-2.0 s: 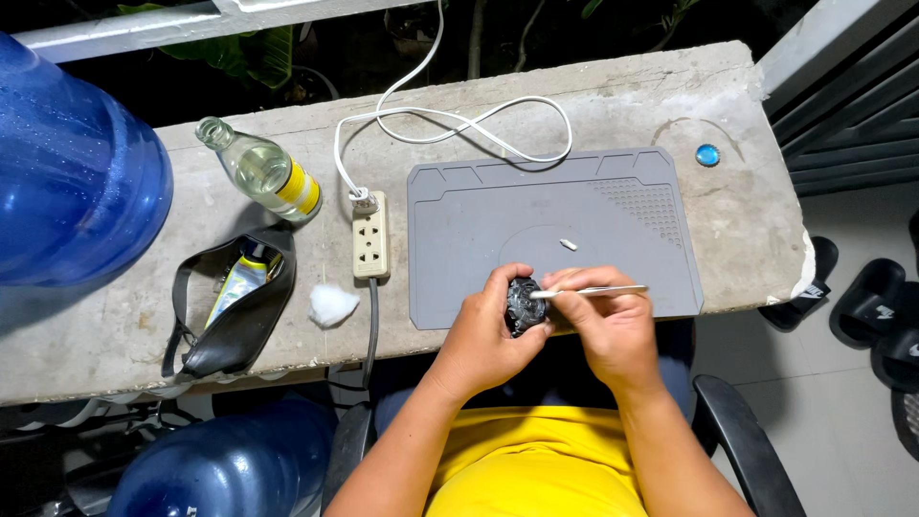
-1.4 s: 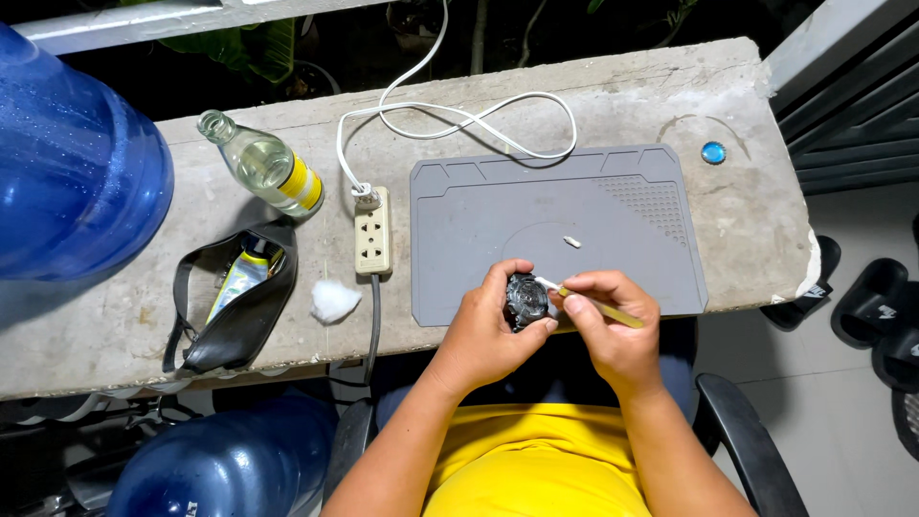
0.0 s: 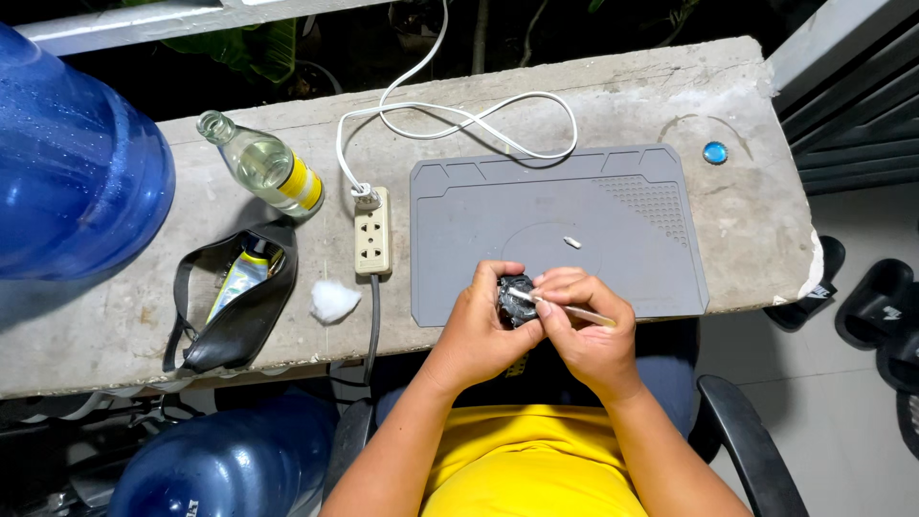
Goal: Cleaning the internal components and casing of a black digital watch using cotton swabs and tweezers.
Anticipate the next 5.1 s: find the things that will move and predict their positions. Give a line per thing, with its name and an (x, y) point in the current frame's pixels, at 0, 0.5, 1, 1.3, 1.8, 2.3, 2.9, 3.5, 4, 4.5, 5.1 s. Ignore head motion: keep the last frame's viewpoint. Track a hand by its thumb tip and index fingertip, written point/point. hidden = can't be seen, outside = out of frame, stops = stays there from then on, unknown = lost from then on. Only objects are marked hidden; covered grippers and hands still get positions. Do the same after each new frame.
tweezers with cotton swab tip: (567, 309) (570, 303) (564, 310) (572, 299) (561, 317) (559, 318) (565, 315) (560, 314) (560, 317) (569, 310) (556, 327)
right hand: (533, 303)/(545, 302) (534, 299)/(545, 300) (533, 302)/(542, 303) (540, 292)/(549, 295) (530, 302)/(544, 309) (530, 302)/(540, 310) (535, 303)/(544, 310) (539, 302)/(549, 308) (535, 306)/(543, 311) (540, 305)/(550, 310) (529, 320)/(544, 322)

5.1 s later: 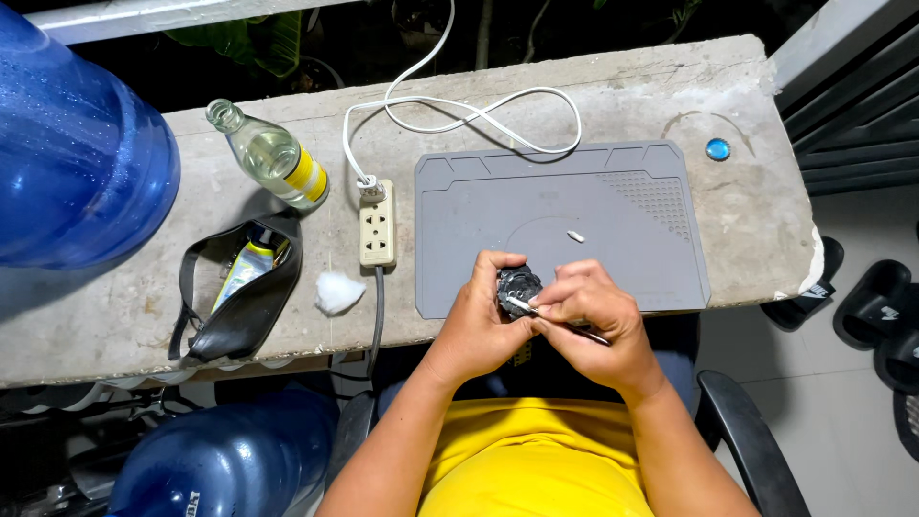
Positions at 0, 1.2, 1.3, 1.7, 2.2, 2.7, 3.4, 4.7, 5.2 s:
tweezers with cotton swab tip: (560, 322) (567, 302) (571, 301) (567, 300) (558, 305) (549, 305) (563, 289) (549, 310) (550, 310)
left hand: (541, 320)/(517, 266) (546, 327)/(526, 267) (547, 326)/(530, 268) stops
right hand: (534, 315)/(548, 317) (565, 307)/(569, 296) (564, 306)/(566, 297) (561, 298)/(550, 293) (572, 304)/(555, 314) (569, 301)/(551, 313) (581, 295)/(572, 306) (567, 306)/(555, 321) (563, 304)/(552, 318)

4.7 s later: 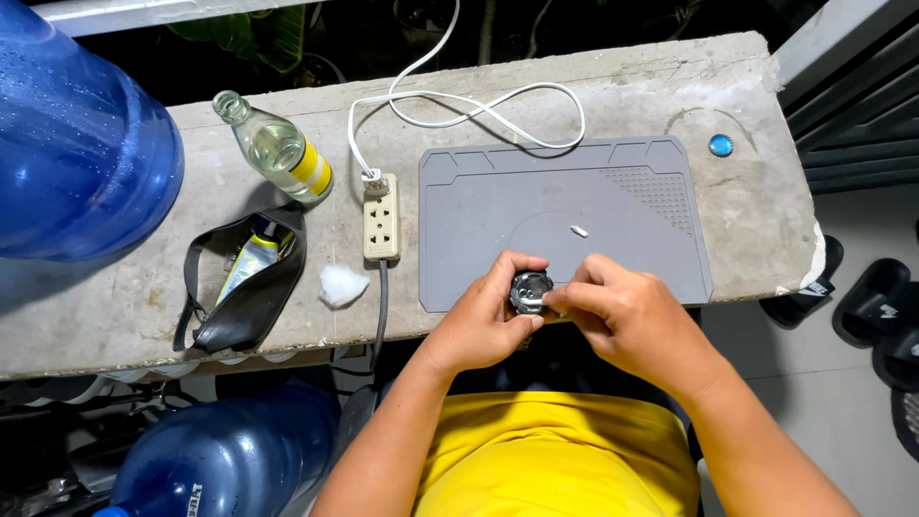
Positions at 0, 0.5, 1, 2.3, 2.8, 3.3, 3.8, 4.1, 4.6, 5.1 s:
tweezers with cotton swab tip: (551, 304) (552, 304) (563, 287) (566, 290) (567, 293) (554, 309) (554, 313) (560, 307) (563, 309) (569, 295)
right hand: (570, 301)/(558, 315) (566, 298)/(555, 312) (582, 286)/(569, 295) (594, 292)/(591, 310) (590, 293)/(592, 313) (578, 302)/(582, 319) (577, 301)/(576, 317) (580, 295)/(574, 309) (583, 306)/(568, 316) (592, 299)/(590, 307)

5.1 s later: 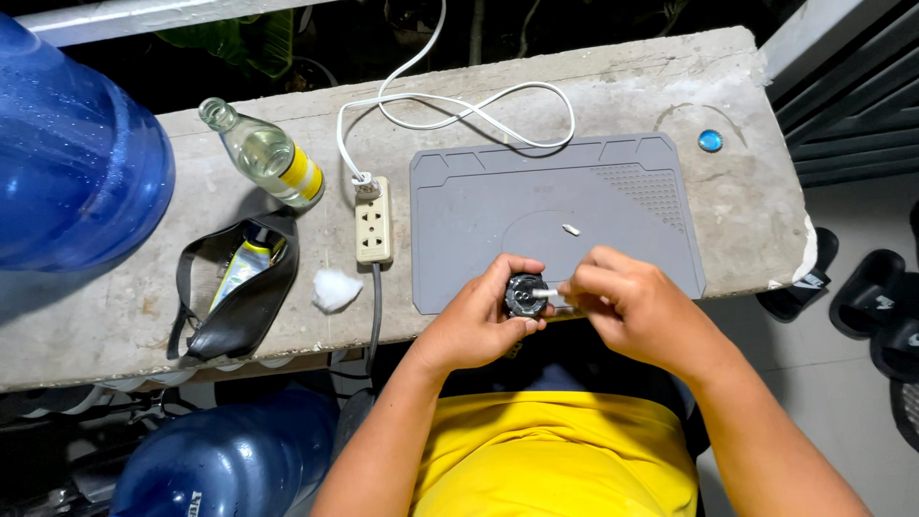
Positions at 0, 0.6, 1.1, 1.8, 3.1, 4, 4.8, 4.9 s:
tweezers with cotton swab tip: (560, 294) (558, 305) (555, 306) (555, 291) (546, 305) (559, 294) (575, 278) (571, 283)
left hand: (532, 327)/(542, 274) (532, 328)/(544, 276) (532, 327)/(539, 273) (534, 327)/(538, 273) (535, 332)/(537, 275) (538, 323)/(536, 268) (532, 321)/(541, 267) (531, 317)/(535, 251)
right hand: (583, 297)/(582, 306) (583, 298)/(587, 313) (578, 299)/(580, 314) (572, 305)/(572, 314) (563, 303)/(571, 319) (578, 301)/(586, 318) (580, 284)/(567, 286) (569, 286)/(555, 283)

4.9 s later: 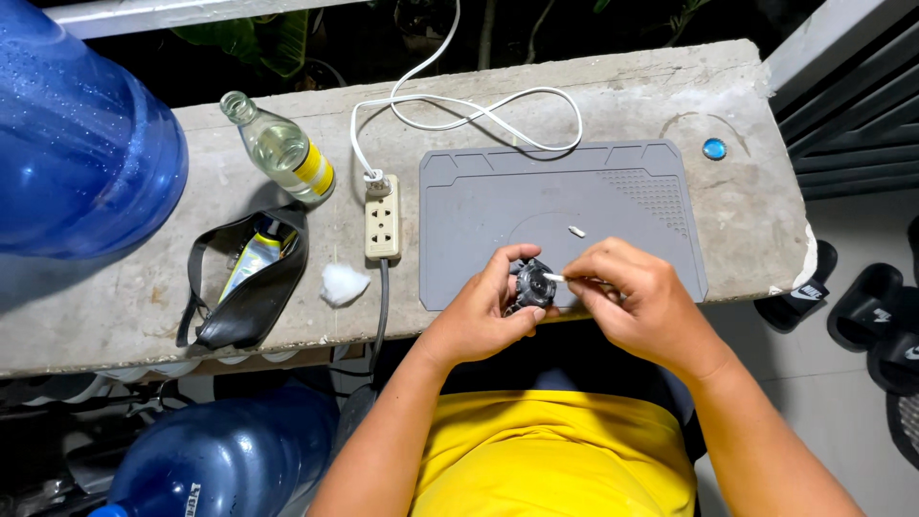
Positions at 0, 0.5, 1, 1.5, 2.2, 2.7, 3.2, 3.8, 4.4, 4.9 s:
tweezers with cotton swab tip: (577, 281) (566, 290) (571, 289) (565, 303) (571, 300) (572, 303) (574, 297) (573, 302) (569, 319) (570, 305)
left hand: (537, 315)/(542, 251) (538, 315)/(546, 246) (547, 316)/(543, 244) (553, 316)/(548, 245) (554, 318)/(551, 247) (556, 321)/(554, 250) (554, 322)/(556, 250) (551, 321)/(555, 251) (546, 323)/(549, 253) (544, 315)/(550, 253)
right hand: (575, 284)/(562, 281) (561, 291)/(553, 285) (568, 287)/(556, 281) (569, 298)/(560, 295) (577, 300)/(573, 298) (578, 304)/(576, 300) (579, 301)/(575, 301) (573, 302)/(571, 302) (569, 313)/(567, 313) (570, 306)/(568, 306)

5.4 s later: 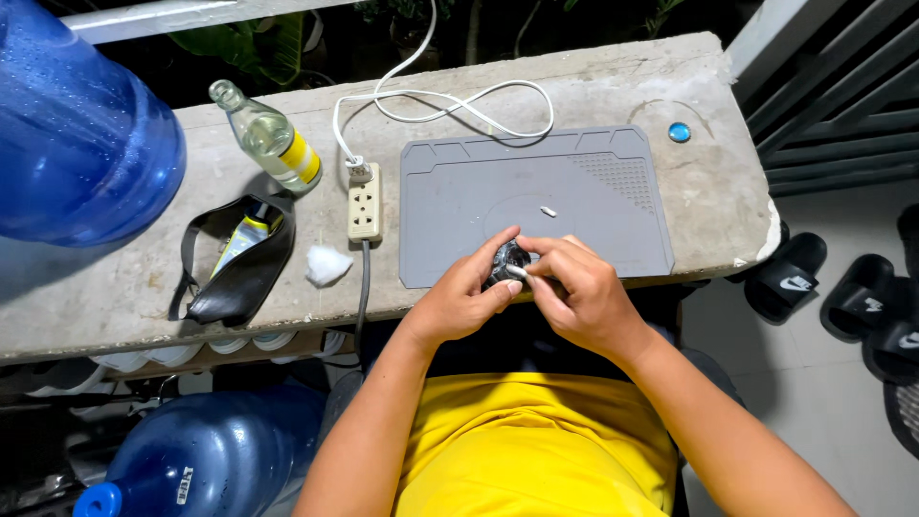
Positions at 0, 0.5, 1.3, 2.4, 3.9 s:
black digital watch: (510, 266) (515, 274) (521, 280) stops
tweezers with cotton swab tip: (531, 276) (534, 271) (545, 285) (536, 295) (539, 291)
left hand: (514, 291)/(521, 234) (519, 297)/(528, 235) (523, 307)/(535, 241) (526, 315)/(545, 246) (523, 311)/(535, 240)
right hand: (531, 275)/(531, 275) (535, 272)/(532, 273) (550, 284)/(547, 287) (548, 297)/(557, 309) (545, 290)/(542, 292)

